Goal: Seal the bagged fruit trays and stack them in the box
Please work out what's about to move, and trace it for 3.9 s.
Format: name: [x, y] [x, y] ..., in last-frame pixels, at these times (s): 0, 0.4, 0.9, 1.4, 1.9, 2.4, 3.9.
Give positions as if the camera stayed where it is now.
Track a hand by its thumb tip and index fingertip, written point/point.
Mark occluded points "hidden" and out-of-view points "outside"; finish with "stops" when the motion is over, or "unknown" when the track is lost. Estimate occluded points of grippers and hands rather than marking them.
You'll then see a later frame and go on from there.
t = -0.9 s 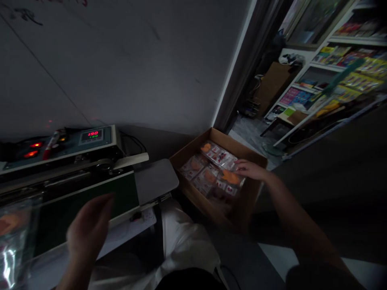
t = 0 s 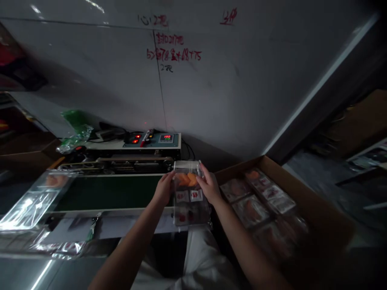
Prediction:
bagged fruit tray: [189, 196] [187, 196] [186, 194] [175, 196] [150, 196] stops
bagged fruit tray: [293, 227] [293, 227] [293, 227] [293, 227] [293, 227] [293, 219] [186, 196]
left hand: [178, 172]/[177, 174] [176, 170]/[174, 172] [174, 169]/[175, 171] [164, 167]/[165, 169] unknown
right hand: [197, 177]/[200, 163] [195, 177]/[198, 165] [195, 177]/[200, 165] [186, 175]/[191, 164] [214, 178]/[213, 172] [271, 199]/[272, 206] [199, 175]/[200, 166]

